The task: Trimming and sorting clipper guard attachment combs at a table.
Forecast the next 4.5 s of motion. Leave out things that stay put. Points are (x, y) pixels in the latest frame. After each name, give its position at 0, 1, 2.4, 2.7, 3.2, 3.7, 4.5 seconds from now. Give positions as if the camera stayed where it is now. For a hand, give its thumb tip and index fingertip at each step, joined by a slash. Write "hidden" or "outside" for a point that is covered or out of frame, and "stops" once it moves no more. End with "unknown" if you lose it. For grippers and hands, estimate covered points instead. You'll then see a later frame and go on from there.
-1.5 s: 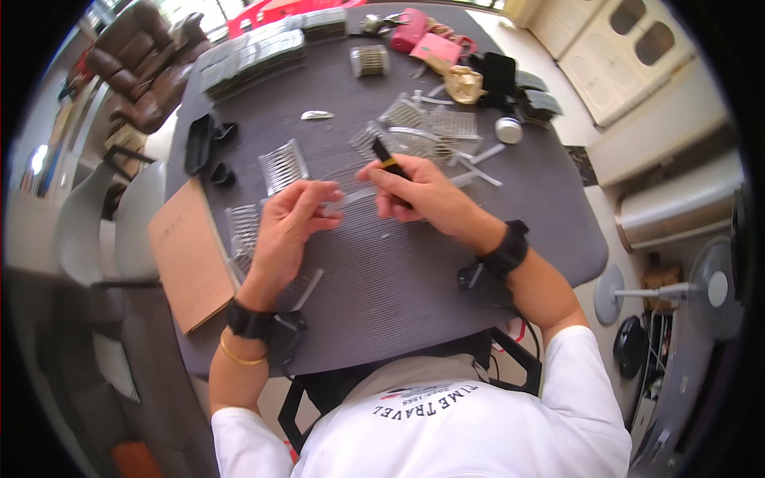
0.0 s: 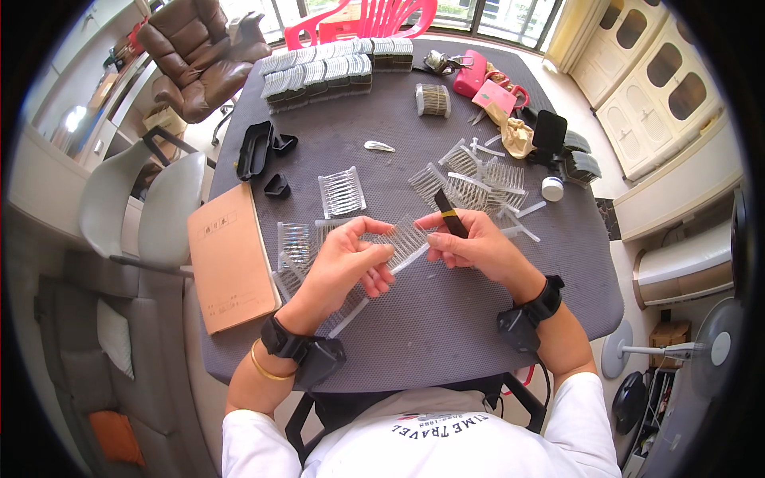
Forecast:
black utility knife with yellow band: (449, 215) (439, 218) (444, 256) (445, 261) (426, 261) (428, 264) (471, 245)
wire comb with white spine: (403, 245) (406, 256) (393, 259) (399, 262) (388, 261) (392, 262) (392, 253)
left hand: (390, 244)/(389, 229) (388, 245)/(404, 234) (398, 249)/(397, 226) (395, 256)/(396, 234) (390, 256)/(392, 230) (391, 257)/(403, 225) (396, 251)/(403, 218)
right hand: (434, 233)/(419, 223) (425, 229)/(417, 222) (439, 257)/(432, 243) (438, 265)/(429, 252) (427, 264)/(419, 253) (426, 269)/(422, 257) (435, 271)/(434, 241)

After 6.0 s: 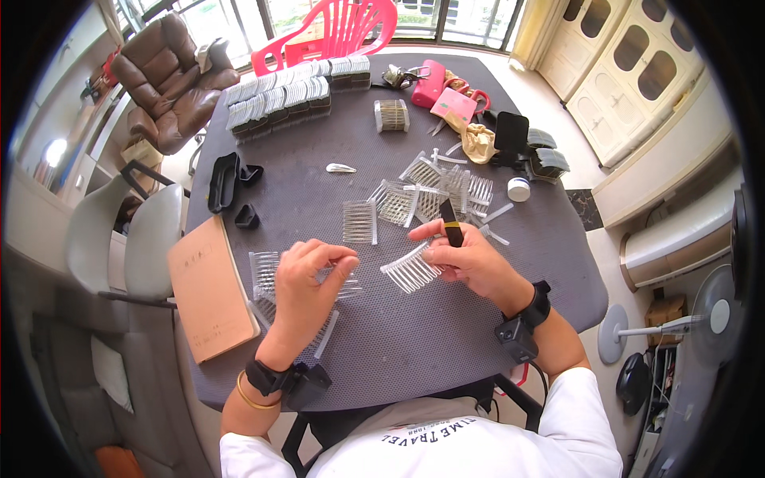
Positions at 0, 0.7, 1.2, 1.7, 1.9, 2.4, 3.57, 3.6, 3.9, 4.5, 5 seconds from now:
black utility knife with yellow band: (452, 225) (437, 244) (437, 250) (435, 253) (436, 255) (433, 248) (426, 257) (428, 259) (425, 273) (442, 231) (444, 235)
wire comb with white spine: (411, 269) (383, 289) (385, 292) (384, 294) (385, 295) (385, 292) (380, 326) stops
wire comb with white spine: (360, 222) (360, 222) (360, 222) (360, 222) (360, 222) (360, 222) (405, 304) (407, 305) (407, 303) (407, 258) (410, 258)
left hand: (348, 257)/(347, 246) (368, 268)/(375, 264) (361, 268)/(373, 250) (362, 269)/(377, 258) (361, 270)/(378, 259) (366, 272)/(375, 254) (387, 294)/(388, 274) (385, 293)/(387, 269) (375, 283)/(387, 258) (373, 274)/(375, 260) (389, 289)/(385, 276)
right hand: (426, 250)/(415, 237) (414, 262)/(403, 256) (415, 268)/(402, 257) (415, 271)/(402, 258) (416, 271)/(404, 259) (422, 269)/(407, 258) (405, 278)/(404, 254) (406, 278)/(405, 255) (418, 295)/(420, 273) (423, 251)/(418, 226) (424, 256)/(420, 225)

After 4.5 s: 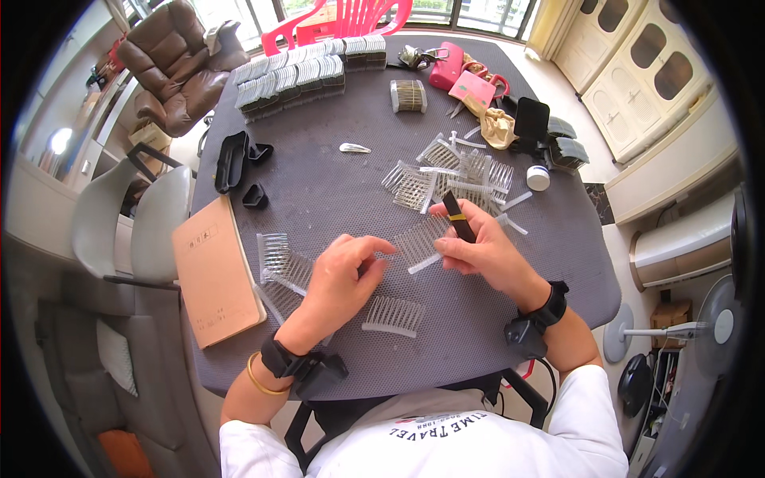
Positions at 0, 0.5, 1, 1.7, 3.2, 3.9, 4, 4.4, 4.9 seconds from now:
black utility knife with yellow band: (458, 217) (460, 221) (453, 232) (469, 236) (439, 237) (475, 223) (464, 234) (425, 246) (427, 246)
wire comb with white spine: (393, 315) (393, 315) (393, 315) (393, 315) (395, 281) hidden hidden hidden hidden
wire comb with white spine: (273, 253) (273, 253) (273, 253) (273, 253) (273, 253) (296, 244) (304, 232) (373, 248) (379, 262)
left hand: (385, 260)/(387, 245) (401, 276)/(398, 262) (387, 253)/(386, 252) (375, 242)/(383, 246) (392, 265)/(405, 249) (313, 243)/(306, 219) (317, 231)/(308, 211) (375, 238)/(357, 223) (373, 238)/(378, 234)
right hand: (438, 237)/(433, 212) (439, 242)/(435, 210) (434, 240)/(424, 243) (453, 223)/(439, 232) (425, 257)/(411, 246) (454, 229)/(452, 217) (442, 242)/(440, 227) (405, 267)/(399, 250) (412, 266)/(401, 250)

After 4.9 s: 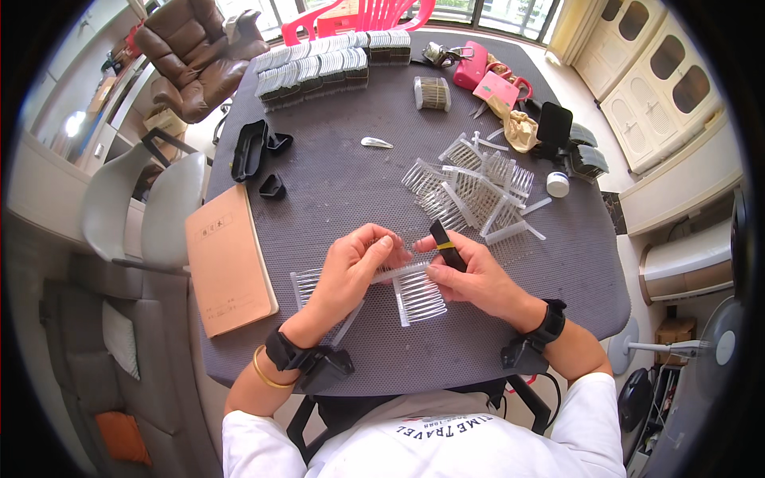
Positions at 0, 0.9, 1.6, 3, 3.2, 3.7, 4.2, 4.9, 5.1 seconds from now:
black utility knife with yellow band: (446, 246) (461, 231) (448, 243) (439, 246) (439, 247) (452, 264) (469, 235) (542, 170) (529, 189)
wire comb with white spine: (398, 259) (425, 256) (408, 254) (411, 255) (411, 257) (410, 256) (424, 267) hidden hidden
wire comb with white spine: (420, 298) (420, 298) (420, 298) (420, 298) (420, 298) (420, 298) (420, 298) (420, 298) (412, 325)
left hand: (392, 235)/(397, 231) (402, 269)/(419, 244) (402, 277)/(409, 268) (404, 282)/(412, 273) (404, 283)/(412, 275) (406, 283)/(412, 273) (415, 278)/(418, 272) (402, 292)/(406, 258) (402, 322)/(395, 294)
right hand: (430, 265)/(419, 248) (448, 245)/(445, 258) (448, 249)/(447, 232) (444, 251)/(442, 237) (445, 251)/(444, 237) (443, 267)/(441, 251) (444, 254)/(435, 231) (515, 170)/(509, 164) (501, 187)/(499, 173)

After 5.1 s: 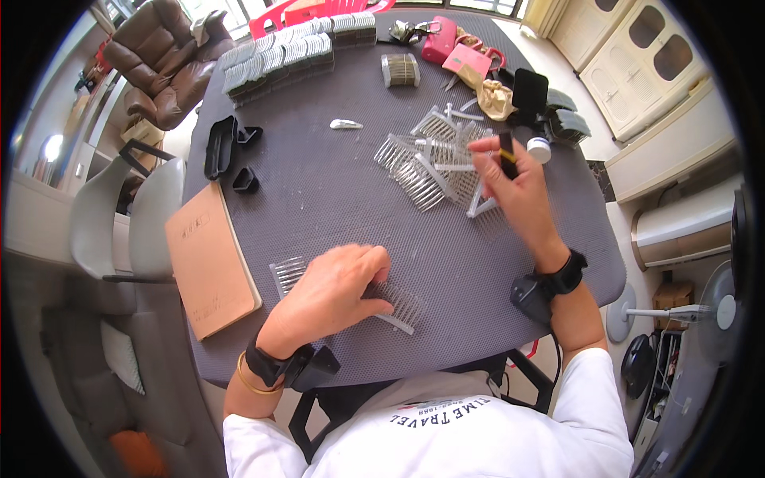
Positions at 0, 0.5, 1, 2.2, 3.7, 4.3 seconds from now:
black utility knife with yellow band: (507, 155) (443, 203) (435, 212) (422, 227) (425, 220) (470, 172)
wire comb with white spine: (398, 307) (402, 247) (396, 260) (389, 239) hidden hidden
wire comb with white spine: (288, 276) (288, 276) (288, 276) (288, 276) (377, 254) (415, 210)
left hand: (388, 305)/(377, 276) (387, 240)/(389, 229) (390, 243)/(399, 229) (364, 226)/(367, 211) (357, 216)/(369, 218) (304, 254)/(305, 221)
right hand: (476, 155)/(474, 142) (425, 221)/(413, 217) (419, 228)/(406, 230) (414, 246)/(404, 207) (415, 247)/(397, 227) (471, 181)/(457, 160)

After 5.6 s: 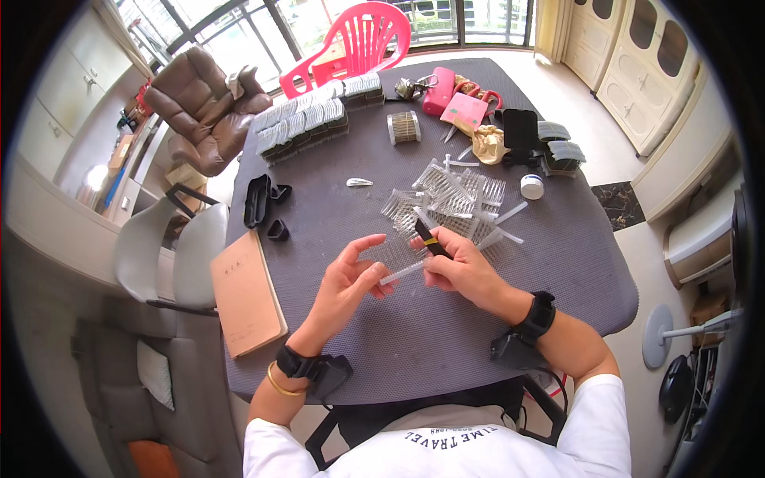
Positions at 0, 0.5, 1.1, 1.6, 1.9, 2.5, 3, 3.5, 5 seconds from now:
black utility knife with yellow band: (430, 241) (429, 258) (435, 262) (433, 264) (426, 290) (429, 315) (427, 315) (422, 305) (403, 293)
wire comb with white spine: (396, 261) (405, 285) (403, 301) (387, 306) (388, 307) (391, 309) (390, 308) (380, 296) (367, 279)
left hand: (380, 265)/(381, 237) (386, 304)/(394, 291) (388, 324)/(390, 313) (388, 327)/(387, 315) (389, 330)/(387, 317) (383, 337)/(388, 313) (388, 336)/(387, 314) (388, 320)/(373, 295) (373, 276)/(369, 244)
right hand: (428, 259)/(414, 244) (429, 275)/(410, 268) (428, 261)/(423, 242) (426, 279)/(423, 258) (427, 302)/(418, 281) (425, 331)/(425, 313) (420, 326)/(424, 312) (421, 307)/(413, 298) (405, 287)/(399, 286)

